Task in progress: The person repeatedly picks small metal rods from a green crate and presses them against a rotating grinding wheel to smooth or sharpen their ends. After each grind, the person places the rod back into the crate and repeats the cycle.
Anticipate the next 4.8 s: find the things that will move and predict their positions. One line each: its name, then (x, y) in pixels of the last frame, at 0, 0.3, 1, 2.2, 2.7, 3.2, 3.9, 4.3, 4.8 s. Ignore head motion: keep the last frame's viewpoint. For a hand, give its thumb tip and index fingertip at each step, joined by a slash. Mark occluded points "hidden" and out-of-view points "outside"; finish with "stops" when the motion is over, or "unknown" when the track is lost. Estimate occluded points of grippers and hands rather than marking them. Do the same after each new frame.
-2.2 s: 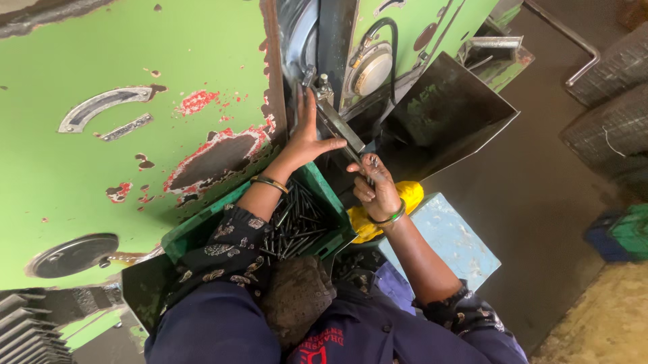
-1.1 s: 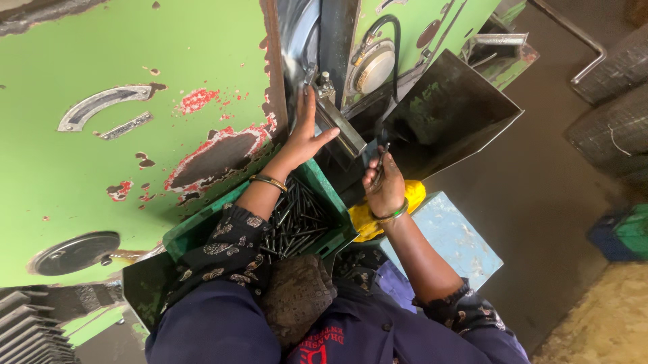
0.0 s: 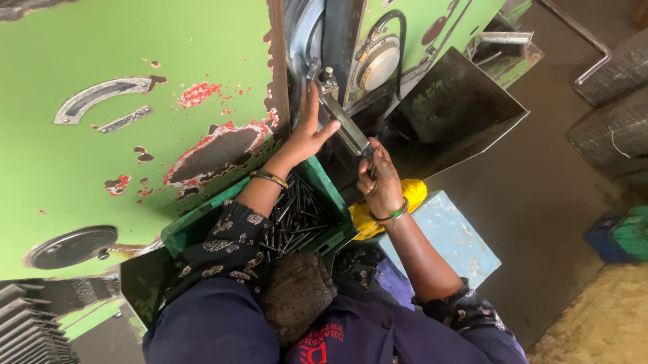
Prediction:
bunch of small metal rods: (371, 165) (374, 160) (382, 155) hidden hidden hidden hidden hidden hidden
left hand: (338, 124)/(311, 81) (341, 124)/(309, 80) (336, 125)/(309, 82) (339, 123)/(310, 80) (341, 130)/(311, 84) (332, 119)/(311, 84) (330, 169)/(336, 138) (300, 209)/(310, 183) (319, 190)/(330, 178)
right hand: (382, 151)/(371, 140) (375, 163)/(376, 143) (388, 153)/(381, 148) (380, 154)/(365, 140) (380, 154)/(366, 141) (379, 154)/(366, 141) (385, 151)/(371, 139) (403, 150)/(396, 136) (381, 175)/(389, 157)

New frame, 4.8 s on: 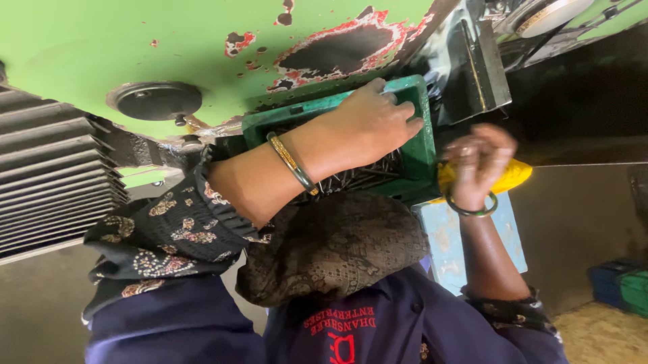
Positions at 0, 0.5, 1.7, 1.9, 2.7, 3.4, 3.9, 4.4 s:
bunch of small metal rods: hidden hidden hidden hidden hidden (379, 166) (371, 158) (370, 155)
left hand: (397, 134)/(412, 125) (409, 144)/(415, 138) (409, 142)/(412, 140) (407, 134)/(410, 132) (401, 113)/(405, 113) (402, 119)/(409, 113) (407, 119)/(412, 115) (401, 110)/(404, 106)
right hand: (467, 141)/(484, 125) (349, 158)/(343, 139) (326, 175)/(315, 155) (310, 179)/(298, 156) (310, 185)/(293, 154) (367, 158)/(360, 149) (363, 170)/(366, 159) (363, 170)/(362, 161)

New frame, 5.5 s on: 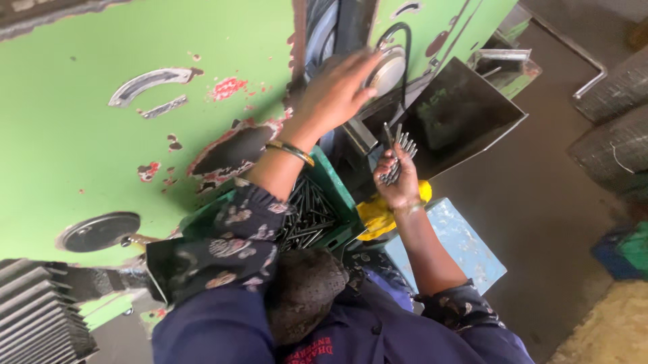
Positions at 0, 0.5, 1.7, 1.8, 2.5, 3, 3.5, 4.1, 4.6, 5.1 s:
bunch of small metal rods: (397, 158) (382, 165) (387, 168) (387, 168) (383, 170) (391, 169) (389, 169) (384, 171) (392, 170) (392, 170)
left hand: (372, 92)/(375, 56) (351, 123)/(317, 81) (343, 120)/(326, 85) (342, 120)/(325, 87) (344, 125)/(323, 88) (353, 142)/(323, 87) (342, 124)/(323, 89) (353, 143)/(321, 88) (356, 147)/(321, 88) (348, 132)/(323, 89)
right hand: (399, 142)/(392, 151) (379, 158)/(375, 156) (382, 159)/(381, 159) (381, 157)/(382, 162) (380, 159)/(378, 159) (389, 157)/(385, 149) (389, 160)/(382, 160) (384, 155)/(375, 158) (393, 157)/(389, 153) (394, 155)/(382, 146)

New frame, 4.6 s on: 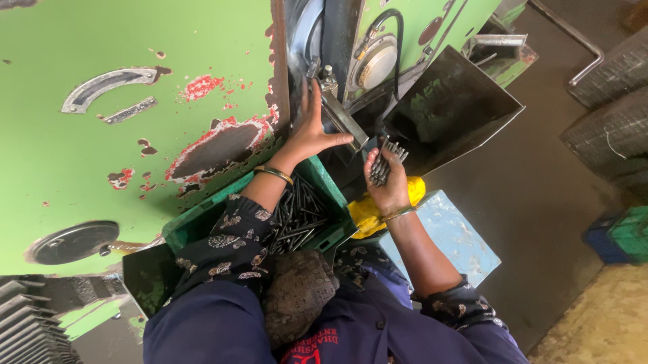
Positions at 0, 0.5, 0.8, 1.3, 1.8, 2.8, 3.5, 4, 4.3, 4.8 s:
left hand: (348, 140)/(311, 79) (339, 124)/(312, 80) (335, 117)/(312, 80) (348, 141)/(311, 78) (340, 120)/(312, 79) (333, 114)/(313, 79) (331, 111)/(312, 79) (344, 135)/(311, 78) (337, 123)/(313, 79) (335, 118)/(312, 78)
right hand: (386, 149)/(382, 146) (387, 148)/(375, 139) (384, 156)/(374, 153) (377, 152)/(367, 148) (378, 151)/(378, 136) (374, 149)/(368, 157) (382, 147)/(375, 144) (378, 150)/(373, 143) (378, 152)/(376, 150) (370, 151)/(361, 160)

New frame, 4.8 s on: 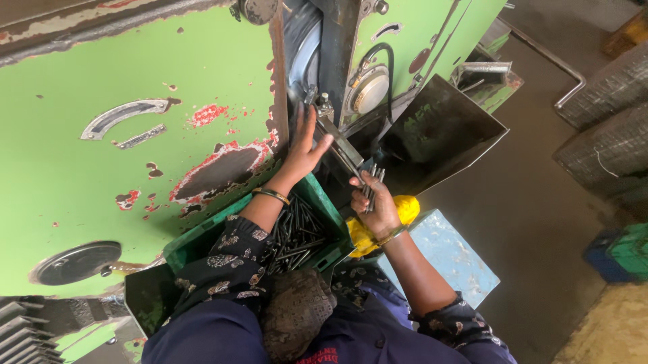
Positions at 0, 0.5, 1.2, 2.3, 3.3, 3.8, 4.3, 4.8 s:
left hand: (333, 141)/(311, 103) (328, 137)/(310, 106) (338, 150)/(309, 104) (335, 146)/(309, 104) (334, 145)/(309, 105) (334, 141)/(310, 104) (333, 145)/(309, 105) (345, 164)/(307, 104)
right hand: (367, 172)/(358, 181) (371, 171)/(365, 171) (380, 169)/(374, 166) (372, 171)/(368, 179) (377, 170)/(371, 166) (371, 172)/(364, 177) (373, 171)/(365, 173) (379, 169)/(374, 161)

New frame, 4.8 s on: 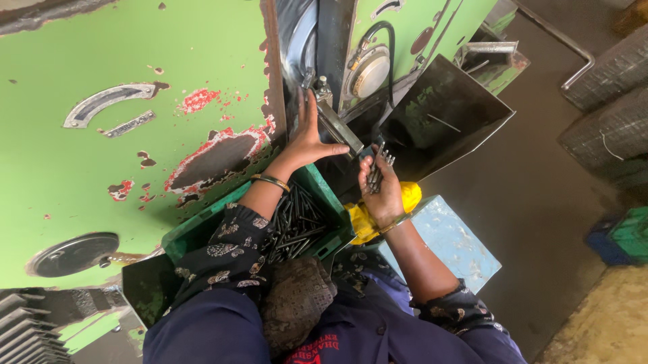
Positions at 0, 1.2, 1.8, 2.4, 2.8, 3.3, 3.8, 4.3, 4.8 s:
left hand: (345, 150)/(306, 89) (346, 147)/(308, 89) (342, 137)/(308, 89) (334, 128)/(309, 88) (330, 123)/(309, 88) (341, 139)/(309, 89) (347, 150)/(307, 90) (333, 128)/(309, 89) (340, 135)/(308, 87)
right hand: (380, 155)/(375, 147) (377, 157)/(366, 141) (383, 156)/(382, 144) (387, 155)/(379, 149) (373, 164)/(369, 138) (376, 156)/(368, 151) (376, 157)/(375, 146) (382, 155)/(374, 145) (373, 159)/(363, 141)

